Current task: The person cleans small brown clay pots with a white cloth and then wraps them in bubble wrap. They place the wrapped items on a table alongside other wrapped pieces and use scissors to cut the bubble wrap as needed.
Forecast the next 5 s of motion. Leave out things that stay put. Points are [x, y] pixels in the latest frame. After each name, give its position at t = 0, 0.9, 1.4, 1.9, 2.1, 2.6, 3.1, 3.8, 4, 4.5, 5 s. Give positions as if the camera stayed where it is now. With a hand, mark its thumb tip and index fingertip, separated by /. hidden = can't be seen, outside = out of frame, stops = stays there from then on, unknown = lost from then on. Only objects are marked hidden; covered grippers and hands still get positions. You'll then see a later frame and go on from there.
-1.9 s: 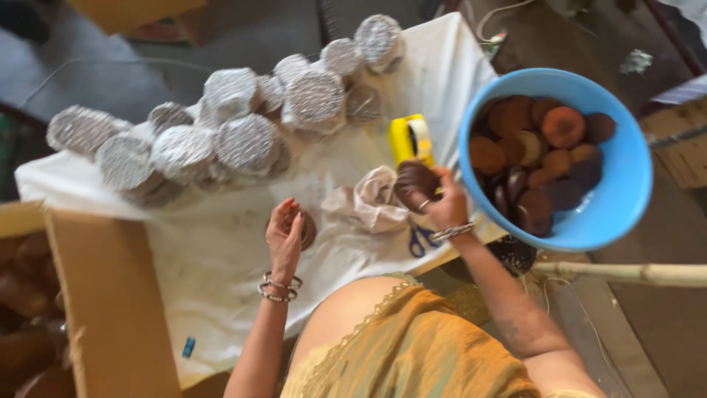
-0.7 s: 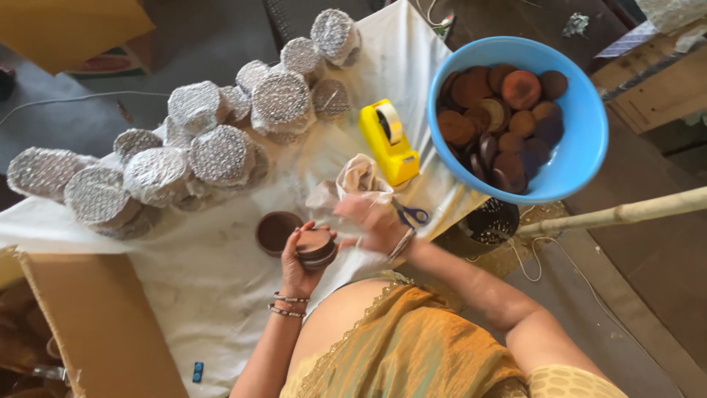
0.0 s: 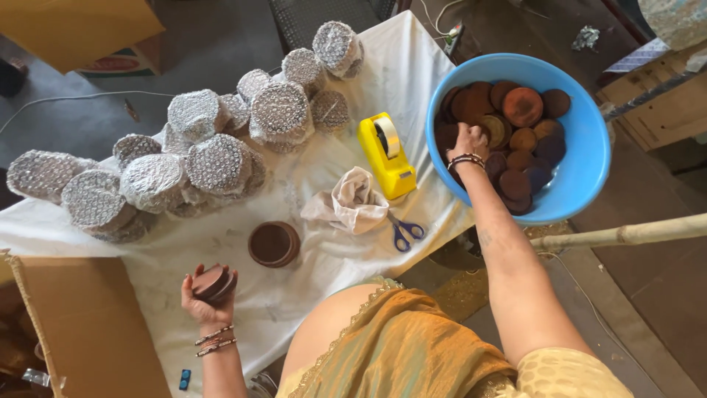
stack of brown clay lids: [214, 285] [219, 302] [214, 302] [214, 302] [214, 304] [217, 302] [218, 300] [222, 294] [225, 294] [235, 267] [239, 259]
small brown clay pot: [274, 244] [274, 244] [274, 244] [274, 244] [274, 244] [285, 244] [295, 247] [261, 241] [230, 224] [230, 224] [241, 224]
round brown clay lid: hidden [327, 209] [252, 253] [260, 252] [260, 252] hidden hidden [292, 266] stops
left hand: [185, 277]/[201, 265] [197, 300]/[204, 283] [194, 300]/[201, 284] [194, 300]/[200, 282] [194, 300]/[201, 284] [196, 298]/[203, 281] [199, 297]/[206, 278] [203, 290]/[210, 272] [209, 287]/[214, 270] [229, 259]/[222, 239] [235, 252]/[225, 229]
right hand: [447, 153]/[458, 124] [328, 208]/[327, 198] [275, 253]/[255, 243] [273, 264]/[265, 251] [281, 276]/[259, 253] [277, 281]/[278, 265] [308, 229]/[305, 221] [282, 228]/[281, 225] [285, 236]/[282, 225] [292, 254]/[290, 244] [287, 241]/[288, 228]

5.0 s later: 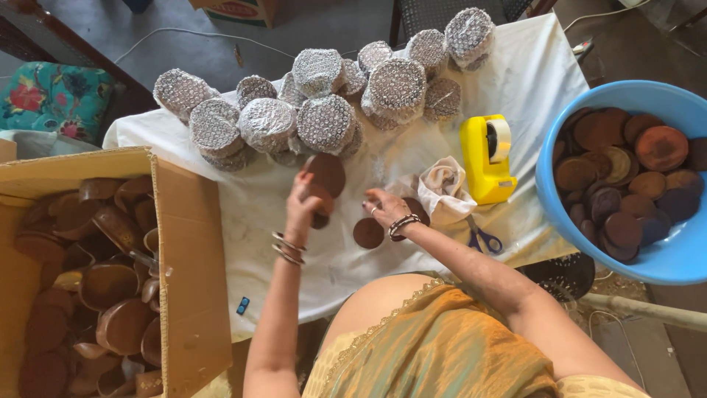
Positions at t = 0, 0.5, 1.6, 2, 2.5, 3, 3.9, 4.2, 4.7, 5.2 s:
stack of brown clay lids: [319, 207] [348, 238] [276, 232] [280, 235] [271, 237] [271, 238] [270, 238] [271, 240] [270, 242] [281, 243]
small brown clay pot: [325, 175] [350, 196] [339, 203] stops
dark brown carved clay lid: hidden hidden hidden hidden hidden hidden hidden [600, 202] [650, 169] [407, 193]
round brown clay lid: hidden hidden hidden [630, 200] [646, 196] hidden hidden hidden hidden hidden
left hand: [318, 199]/[313, 175] [351, 234]/[359, 209] [264, 225]/[272, 208] [268, 227]/[274, 209] [260, 229]/[265, 212] [260, 231]/[265, 213] [260, 230]/[264, 214] [260, 232]/[265, 215] [259, 233]/[264, 217] [271, 236]/[274, 221]
right hand: [365, 204]/[367, 192] [365, 200]/[370, 180] [606, 197]/[636, 190] [597, 205]/[605, 191] [656, 186]/[661, 180] [580, 228]/[596, 216] [580, 218]/[613, 190] [595, 201]/[599, 192] [654, 171]/[659, 174] [414, 187]/[416, 179]

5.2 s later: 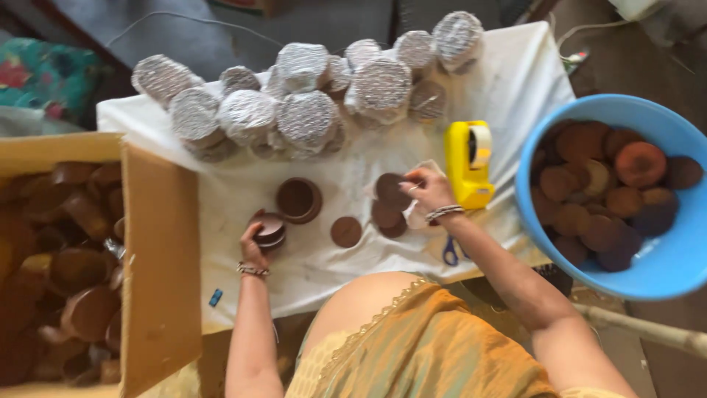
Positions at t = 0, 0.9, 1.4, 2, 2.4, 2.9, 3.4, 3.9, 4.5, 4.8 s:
stack of brown clay lids: [267, 231] [271, 226] [271, 226] [271, 226] [266, 228] [321, 200] [344, 197] [337, 191] [343, 201] [348, 203]
dark brown carved clay lid: [393, 190] [310, 196] [321, 197] [331, 197] [384, 202] [370, 219] stops
left hand: [258, 223]/[262, 209] [263, 219]/[266, 203] [262, 218]/[266, 203] [263, 218]/[266, 204] [259, 220]/[263, 204] [301, 185]/[315, 175] [322, 182]/[341, 167] [313, 173]/[333, 167] [326, 176]/[344, 174] [335, 180]/[352, 174]
right hand: [403, 185]/[406, 178] [340, 210]/[336, 209] [335, 194]/[325, 179] [349, 183]/[351, 174] [396, 190]/[396, 179] [357, 226]/[356, 188] [341, 213]/[344, 180] [621, 39]/[615, 42] [370, 170]/[367, 159] [369, 181]/[371, 165]

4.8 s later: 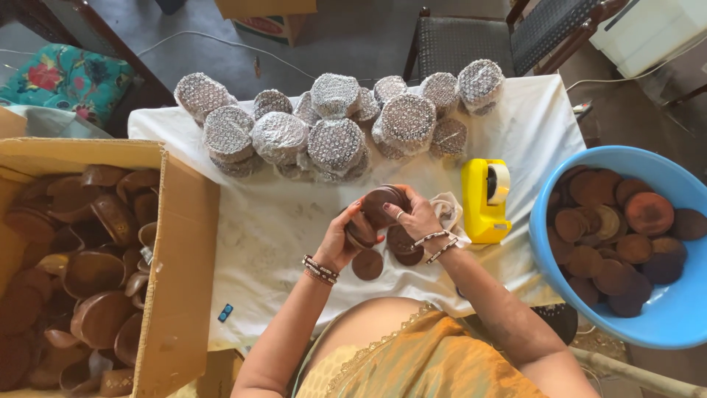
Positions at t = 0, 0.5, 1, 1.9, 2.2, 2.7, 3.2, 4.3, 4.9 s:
stack of brown clay lids: [365, 224] [367, 226] [360, 234] [353, 232] [350, 227] [344, 225] [328, 226] [354, 220] [356, 221]
round brown clay lid: [367, 264] [367, 264] [367, 264] [367, 264] [367, 264] [367, 264] [367, 264] [366, 257] [369, 250]
left hand: [355, 201]/[371, 197] [356, 205]/[370, 203] [351, 222]/[370, 203] [339, 211]/[357, 201] [348, 225]/[352, 196] [343, 225]/[342, 194] [321, 214]/[322, 201] [344, 222]/[338, 205] [317, 228]/[318, 221]
right hand: [386, 205]/[388, 190] [373, 223]/[376, 206] [406, 199]/[398, 194] [389, 200]/[380, 197] [392, 207]/[386, 206] [397, 210]/[395, 202] [381, 213]/[384, 205] [370, 250]/[370, 239] [372, 251]/[374, 244]

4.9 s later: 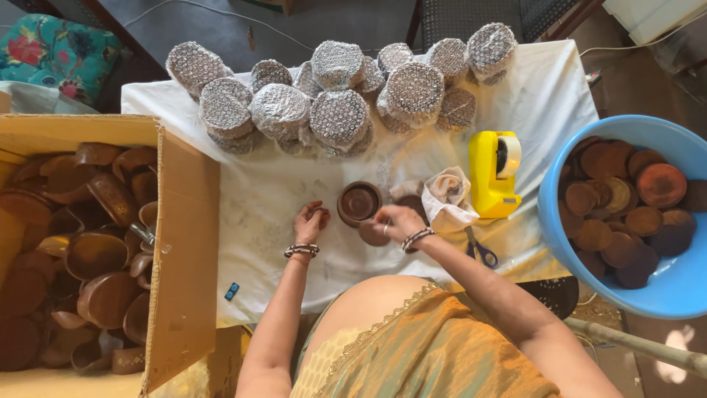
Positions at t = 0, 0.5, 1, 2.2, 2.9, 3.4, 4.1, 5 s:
round brown clay lid: [373, 231] [356, 165] [352, 161] [357, 196] stops
pair of brown clay lids: [412, 211] [412, 211] [418, 211] [433, 216] [543, 222] [702, 181] hidden hidden
dark brown carved clay lid: [410, 207] [410, 207] [410, 208] [416, 220] [452, 231] [664, 183] hidden hidden
white cleaning cloth: [446, 198] [446, 198] [446, 198] [446, 198] [444, 196] [418, 197] stops
left hand: [320, 209]/[320, 202] [326, 204]/[326, 196] [351, 175]/[350, 167] [358, 225]/[369, 217] [346, 226]/[340, 204] [345, 223]/[336, 201] [332, 211]/[319, 191] [318, 233]/[299, 211]
right hand: [376, 232]/[378, 225] [388, 220]/[390, 215] [406, 227]/[403, 202] [410, 238]/[416, 209] [416, 241]/[417, 230] [600, 193]/[628, 182] [589, 205]/[604, 192] [394, 233]/[386, 209]

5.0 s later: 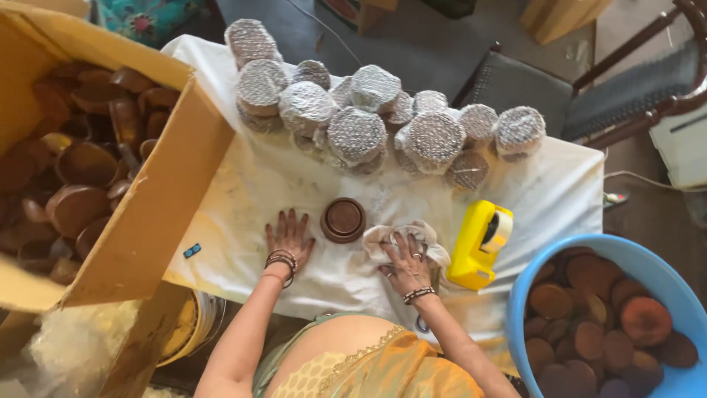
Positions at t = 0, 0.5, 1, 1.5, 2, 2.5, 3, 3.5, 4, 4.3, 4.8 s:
white cleaning cloth: [407, 243] [407, 243] [407, 243] [407, 243] [406, 242] [437, 269] stops
piece of bubble wrap: hidden hidden [78, 324] [62, 327] outside [307, 254] [348, 252] [338, 277] [329, 236] [320, 233] [325, 243]
left hand: [312, 241]/[304, 214] [307, 257]/[308, 239] [134, 319]/[131, 326] [76, 301]/[71, 300] outside [288, 257]/[304, 247] [304, 253]/[312, 229] [309, 237]/[331, 249] [333, 263]/[326, 256] [339, 271]/[336, 254] [342, 280]/[348, 263]
right hand: [382, 270]/[383, 244] [389, 269]/[390, 240] [393, 261]/[395, 232] [399, 259]/[403, 231] [401, 247]/[412, 233] [318, 277]/[313, 262] [405, 246]/[400, 238] [385, 270]/[383, 252] [377, 262]/[392, 255] [353, 274]/[360, 255] [372, 259]/[385, 243]

